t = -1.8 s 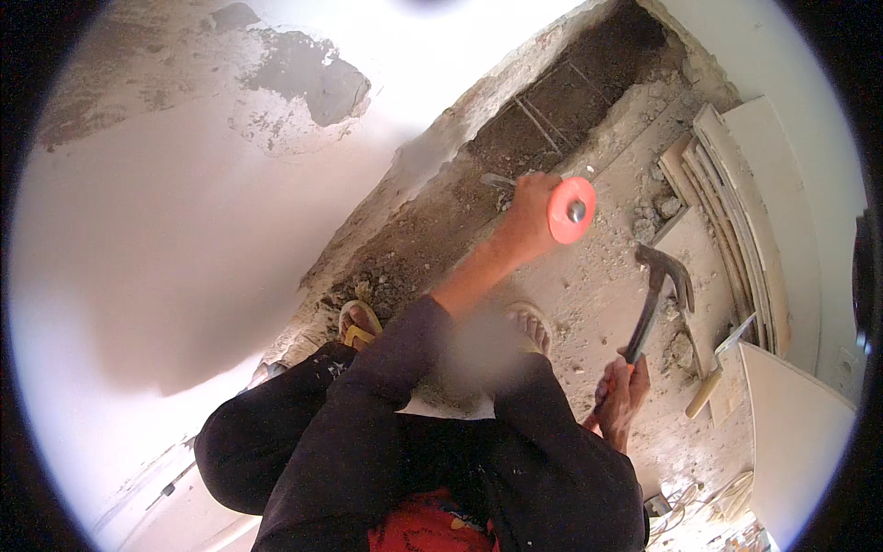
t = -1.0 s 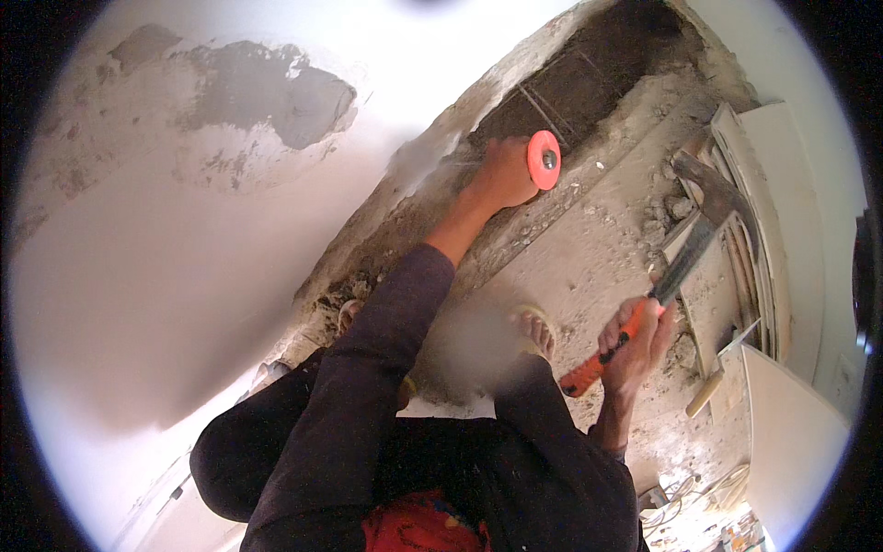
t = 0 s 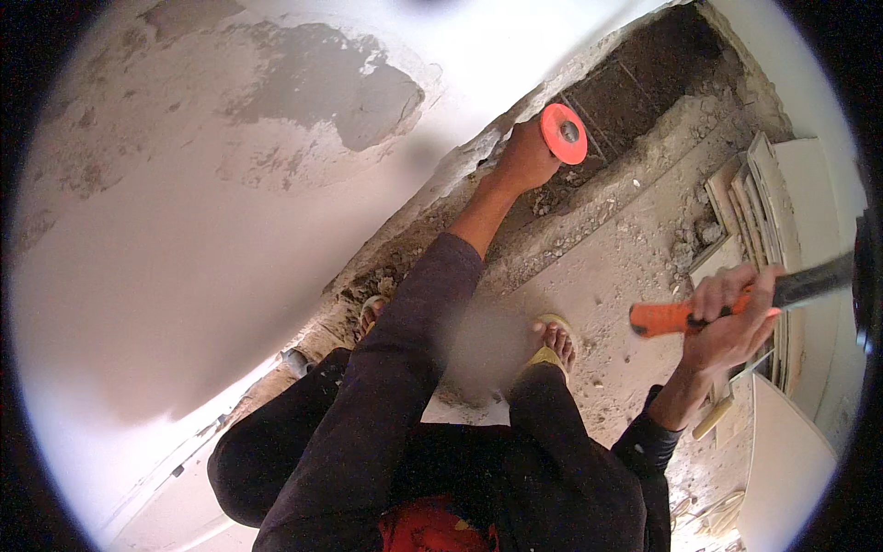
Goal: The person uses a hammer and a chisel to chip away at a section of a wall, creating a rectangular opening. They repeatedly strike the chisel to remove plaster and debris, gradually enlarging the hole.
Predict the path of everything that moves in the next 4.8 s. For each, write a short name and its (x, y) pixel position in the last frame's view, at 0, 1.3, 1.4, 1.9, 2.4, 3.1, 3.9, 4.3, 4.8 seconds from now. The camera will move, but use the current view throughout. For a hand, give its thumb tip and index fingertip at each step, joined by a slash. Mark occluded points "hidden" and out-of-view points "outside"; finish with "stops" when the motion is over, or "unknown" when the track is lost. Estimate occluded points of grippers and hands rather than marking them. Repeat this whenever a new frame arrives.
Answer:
chisel with orange hand guard: (560, 134) (571, 196) (576, 217) (592, 178) (597, 157) (582, 130) (543, 98) (558, 121) (577, 273)
claw hammer with orange grip: (786, 291) (679, 292) (704, 311) (677, 321) (669, 268) (702, 230) (634, 215) (631, 224) (683, 352)
left hand: (565, 146)/(563, 127) (575, 201)/(574, 188) (579, 226)/(579, 212) (595, 190)/(598, 171) (601, 169)/(601, 152) (587, 141)/(587, 123) (550, 129)/(546, 111) (568, 140)/(566, 122) (573, 286)/(581, 262)
right hand: (760, 281)/(735, 278) (651, 325)/(657, 318) (668, 337)/(676, 331) (653, 343)/(659, 331) (643, 279)/(646, 282) (676, 251)/(681, 241) (620, 253)/(622, 262) (626, 255)/(632, 256) (652, 368)/(656, 362)

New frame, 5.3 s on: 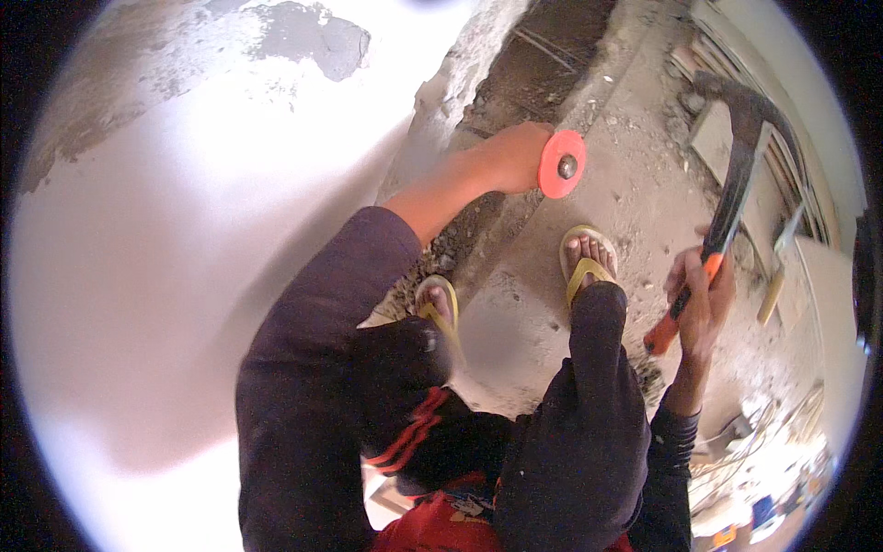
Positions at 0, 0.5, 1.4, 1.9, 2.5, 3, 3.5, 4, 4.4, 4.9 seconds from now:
chisel with orange hand guard: (559, 164) (537, 187) (523, 160) (517, 160) (519, 168) (518, 173) (510, 181) (505, 171) (516, 183) (502, 195)
claw hammer with orange grip: (720, 232) (688, 367) (708, 549) (710, 452) outside (719, 492) (649, 335) (538, 298) (599, 293) (614, 330)
left hand: (553, 174)/(555, 160) (546, 197)/(550, 179) (537, 171)/(532, 147) (524, 168)/(520, 144) (527, 181)/(525, 159) (524, 183)/(524, 159) (518, 192)/(516, 164) (521, 199)/(519, 171) (517, 203)/(515, 172) (507, 203)/(506, 180)
right hand: (688, 248)/(691, 233) (654, 386)/(664, 376) (708, 465)/(693, 460) (645, 385)/(654, 375) (674, 445)/(682, 425) (681, 422)/(681, 420) (595, 343)/(603, 339) (529, 340)/(538, 337) (553, 314)/(555, 316) (554, 330)/(562, 320)

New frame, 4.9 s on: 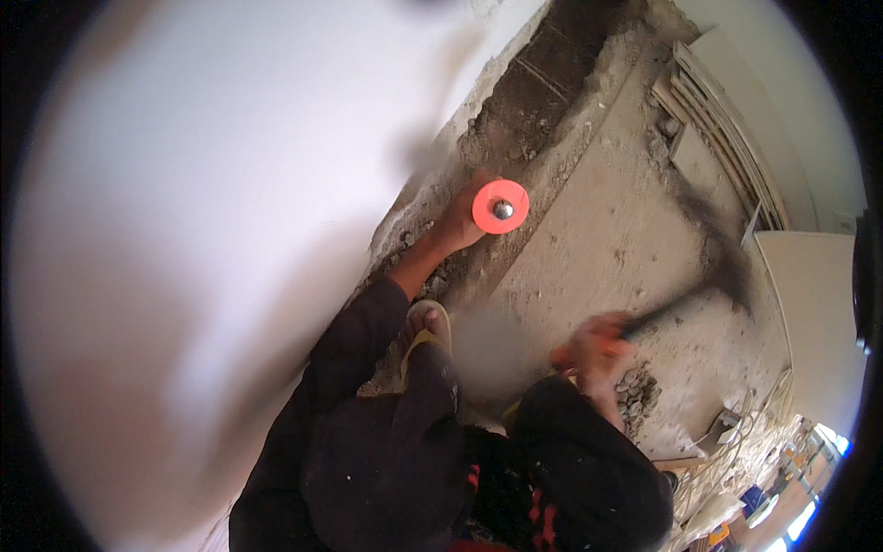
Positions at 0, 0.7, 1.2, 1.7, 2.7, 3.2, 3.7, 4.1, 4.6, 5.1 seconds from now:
chisel with orange hand guard: (498, 207) (521, 178) (529, 173) (514, 151) (504, 171) (488, 176) (482, 178) (482, 214) (531, 191) (526, 190)
claw hammer with orange grip: (642, 322) (600, 327) (623, 323) (672, 286) (793, 398) (736, 356) (549, 300) (570, 323) (605, 329) (603, 324)
left hand: (503, 215)/(504, 190) (521, 194)/(519, 163) (522, 186)/(527, 165) (518, 166)/(524, 142) (507, 185)/(506, 152) (496, 190)/(495, 158) (485, 197)/(484, 167) (489, 213)/(491, 192) (532, 207)/(539, 180) (527, 197)/(533, 174)
right hand: (578, 336)/(583, 325) (570, 366)/(572, 364) (588, 358)/(593, 355) (617, 303)/(615, 296) (732, 348)/(729, 350) (662, 336)/(669, 329) (532, 342)/(533, 340) (548, 367)/(550, 364) (586, 365)/(588, 363) (584, 360)/(585, 358)

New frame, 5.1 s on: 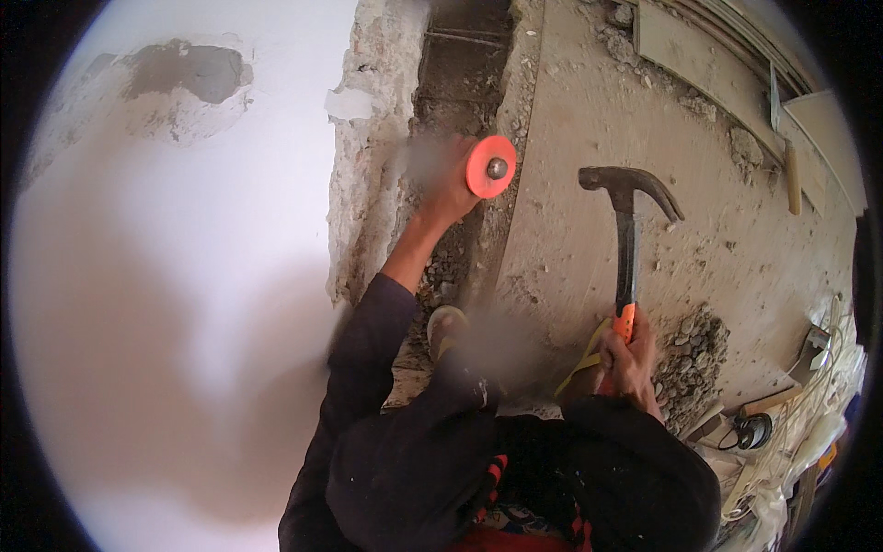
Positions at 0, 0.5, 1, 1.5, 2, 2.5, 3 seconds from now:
chisel with orange hand guard: (488, 167) (482, 144) (482, 131) (482, 129) (476, 127) (474, 157) (478, 173)
claw hammer with orange grip: (626, 283) (611, 276) (547, 231) (554, 228) (553, 232) (590, 233) (598, 257)
left hand: (494, 174)/(488, 148) (488, 145)/(476, 132) (488, 140)/(482, 117) (488, 136)/(482, 120) (488, 134)/(479, 117) (482, 163)/(476, 143) (483, 180)/(479, 156)
right hand: (610, 331)/(614, 327) (597, 327)/(603, 322) (540, 276)/(544, 267) (542, 275)/(549, 266) (543, 282)/(546, 269) (559, 279)/(561, 275) (566, 305)/(568, 302)

